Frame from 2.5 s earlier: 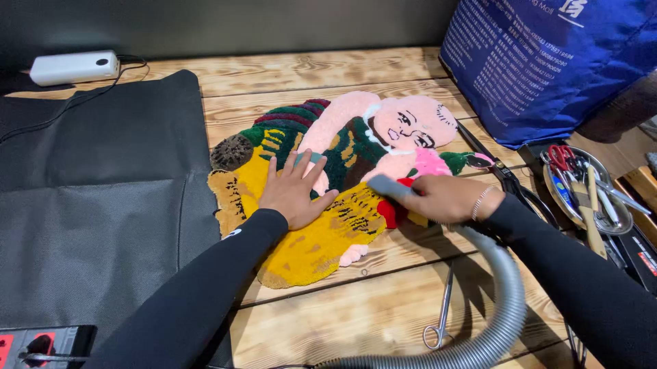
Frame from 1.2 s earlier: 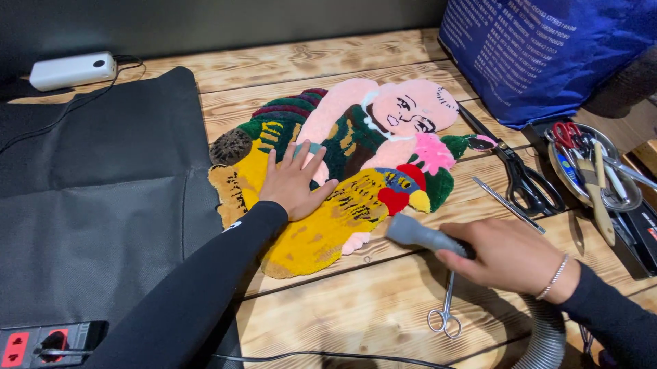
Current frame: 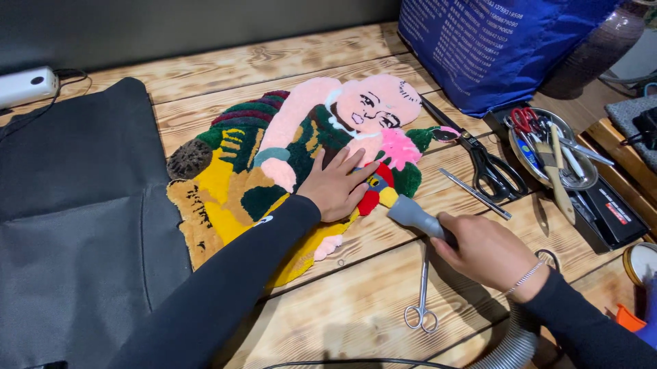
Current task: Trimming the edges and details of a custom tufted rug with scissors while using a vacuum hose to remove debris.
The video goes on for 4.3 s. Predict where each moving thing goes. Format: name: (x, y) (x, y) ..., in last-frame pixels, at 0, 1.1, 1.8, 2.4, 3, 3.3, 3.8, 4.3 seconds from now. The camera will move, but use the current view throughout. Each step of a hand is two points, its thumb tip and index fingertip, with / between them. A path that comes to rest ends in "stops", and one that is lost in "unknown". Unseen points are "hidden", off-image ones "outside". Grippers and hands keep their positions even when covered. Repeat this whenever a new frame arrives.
colorful tufted rug of a child and rooster: (298, 164) (298, 164) (298, 164) (298, 164) (298, 164) (292, 170) (292, 178) (291, 176)
gray ribbed vacuum hose with nozzle: (521, 320) (511, 268) (507, 228) (439, 195) (464, 208) (465, 202) (484, 225) (466, 227)
left hand: (365, 188)/(377, 163) (380, 186)/(391, 165) (378, 207)/(389, 169) (364, 217)/(352, 163) (232, 163)/(196, 139) (177, 167)/(146, 180) (194, 165)/(155, 165) (179, 152)/(169, 167)
right hand: (432, 238)/(441, 227) (444, 197)/(464, 211) (442, 157)/(456, 161) (408, 115)/(431, 125) (410, 141)/(433, 143) (421, 132)/(442, 136) (430, 148)/(454, 155) (420, 154)/(424, 158)

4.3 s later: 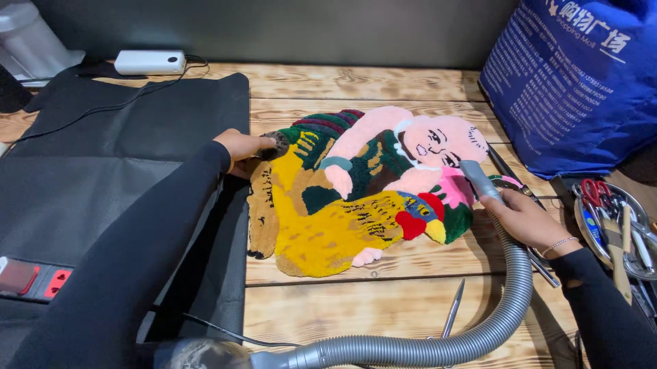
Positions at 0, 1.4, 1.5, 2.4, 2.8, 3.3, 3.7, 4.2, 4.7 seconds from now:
colorful tufted rug of a child and rooster: (357, 187) (308, 178) (305, 176) (319, 173) stops
gray ribbed vacuum hose with nozzle: (516, 287) (545, 299) (549, 299) (521, 309) (528, 311) (543, 319) (560, 315) (576, 307) (545, 304)
left hand: (271, 142)/(257, 152) (423, 208)/(421, 187) (422, 206)/(418, 191) (423, 191)/(419, 192) (416, 184)/(421, 186) (413, 184)/(416, 180) (432, 190)/(420, 194) (432, 209)/(424, 198) (432, 228)/(434, 196)
right hand: (484, 201)/(486, 207) (508, 207)/(497, 214) (515, 210)/(502, 213) (467, 220)/(469, 227) (465, 222)/(467, 218) (463, 230)/(465, 226) (482, 230)/(481, 224) (507, 213)/(511, 213) (474, 222)/(475, 212)

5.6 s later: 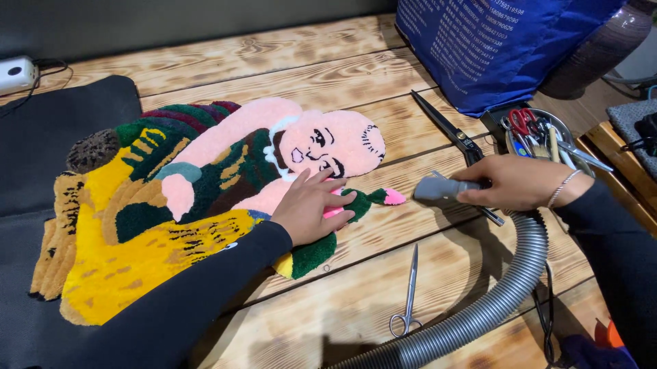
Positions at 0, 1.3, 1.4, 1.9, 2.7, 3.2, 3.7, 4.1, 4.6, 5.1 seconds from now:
gray ribbed vacuum hose with nozzle: (526, 264) (487, 290) (470, 301) (463, 313) (472, 263) stops
left hand: (350, 217)/(354, 197) (327, 192)/(335, 184) (325, 189)/(334, 181) (317, 180)/(330, 172) (369, 230)/(376, 200) (353, 200)/(353, 194) (353, 199)/(367, 186) (374, 184)/(372, 177) (376, 182)/(369, 178) (374, 184)/(368, 180)
right hand: (453, 203)/(445, 181) (412, 218)/(395, 183) (390, 232)/(372, 196) (378, 246)/(358, 213) (390, 196)/(385, 174) (380, 200)/(373, 183) (380, 188)/(383, 186) (381, 180)/(375, 166) (379, 178)/(385, 183) (380, 186)/(378, 179)

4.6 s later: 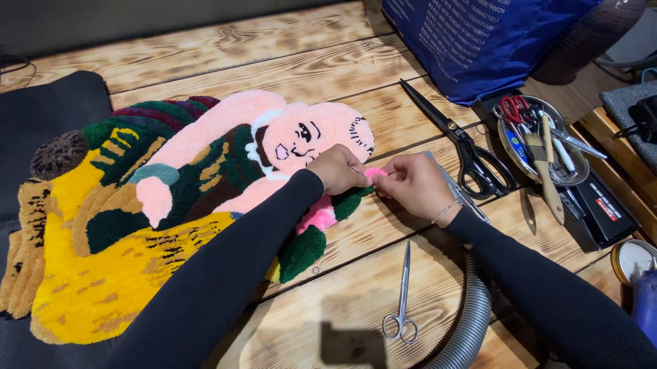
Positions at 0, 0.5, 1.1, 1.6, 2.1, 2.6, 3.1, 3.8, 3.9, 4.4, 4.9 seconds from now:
gray ribbed vacuum hose with nozzle: (476, 279) (476, 279) (476, 279) (476, 279) (476, 279) (484, 277) (511, 288) (500, 284) (507, 286) (487, 307) (500, 330)
left hand: (370, 183)/(362, 179) (367, 185)/(361, 180) (369, 188)/(370, 181) (366, 174)/(369, 167) (350, 211)/(362, 185) (333, 217)/(351, 191) (361, 226)/(375, 193) (347, 200)/(357, 174) (337, 192)/(345, 167) (311, 193)/(301, 155) (314, 201)/(311, 170)
right hand: (374, 180)/(380, 185) (375, 188)/(372, 181) (380, 186)/(376, 185) (405, 168)/(396, 169) (410, 200)/(397, 173) (430, 191)/(439, 165) (432, 210)/(418, 182) (422, 209)/(400, 181) (431, 211)/(409, 184) (400, 233)/(373, 208) (393, 249)/(370, 219)

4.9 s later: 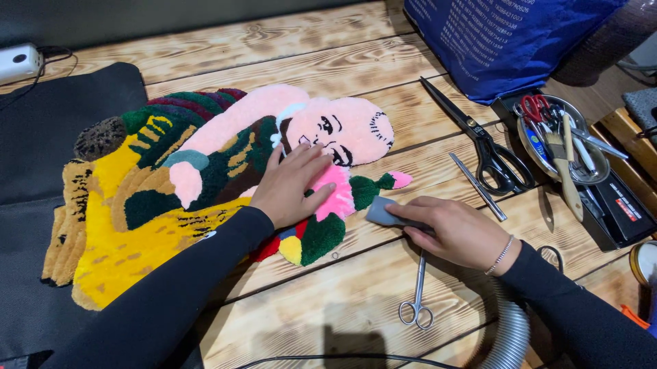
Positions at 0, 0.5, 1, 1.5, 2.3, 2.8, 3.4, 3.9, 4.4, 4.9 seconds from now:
gray ribbed vacuum hose with nozzle: (513, 318) (521, 310) (514, 310) (503, 309) (456, 280) (427, 273) (427, 273) (427, 273) (427, 273) (425, 296)
small silver scissors: (419, 289) (419, 289) (419, 289) (419, 289) (416, 221) (421, 117) (400, 117) (404, 118) (417, 141) (353, 195)
left hand: (331, 187)/(327, 157) (364, 209)/(360, 211) (365, 197)/(359, 198) (361, 181)/(357, 183) (391, 203)/(385, 210) (257, 247)/(253, 238) (87, 243)/(60, 265) (80, 246)/(58, 254) (217, 223)/(206, 222) (330, 274)/(338, 293)
right hand: (407, 235)/(386, 205) (425, 231)/(412, 190) (419, 233)/(408, 195) (413, 235)/(407, 208) (413, 236)/(431, 229) (397, 121)/(408, 123) (368, 106)/(384, 111) (366, 120)/(382, 124) (399, 132)/(395, 136) (355, 198)/(358, 181)

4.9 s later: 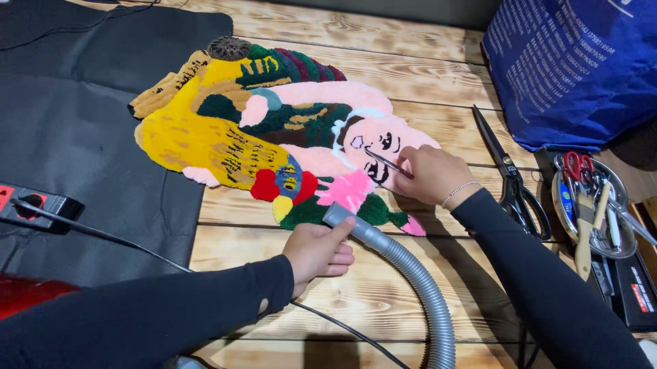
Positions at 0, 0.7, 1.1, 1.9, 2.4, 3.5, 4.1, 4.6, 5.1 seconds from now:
gray ribbed vacuum hose with nozzle: (421, 282) (465, 335) (441, 340) (441, 324) (439, 325) (428, 333) stops
small silver scissors: (395, 167) (425, 185) (436, 240) (413, 238) (410, 242) (409, 254) (406, 254) (405, 255) (424, 250)
left hand: (350, 221)/(348, 245) (400, 267)/(414, 278) (388, 267)/(401, 279) (382, 250)/(394, 263) (379, 252)/(392, 265) (375, 259)/(382, 268) (376, 258)/(383, 271) (374, 258)/(383, 271) (380, 258)/(387, 271)
right hand: (394, 174)/(402, 163) (445, 204)/(443, 191) (464, 253)/(474, 250) (432, 251)/(442, 248) (429, 254)/(438, 251) (428, 276)/(442, 264) (423, 280)/(436, 268) (420, 281)/(437, 269) (450, 269)/(463, 258)

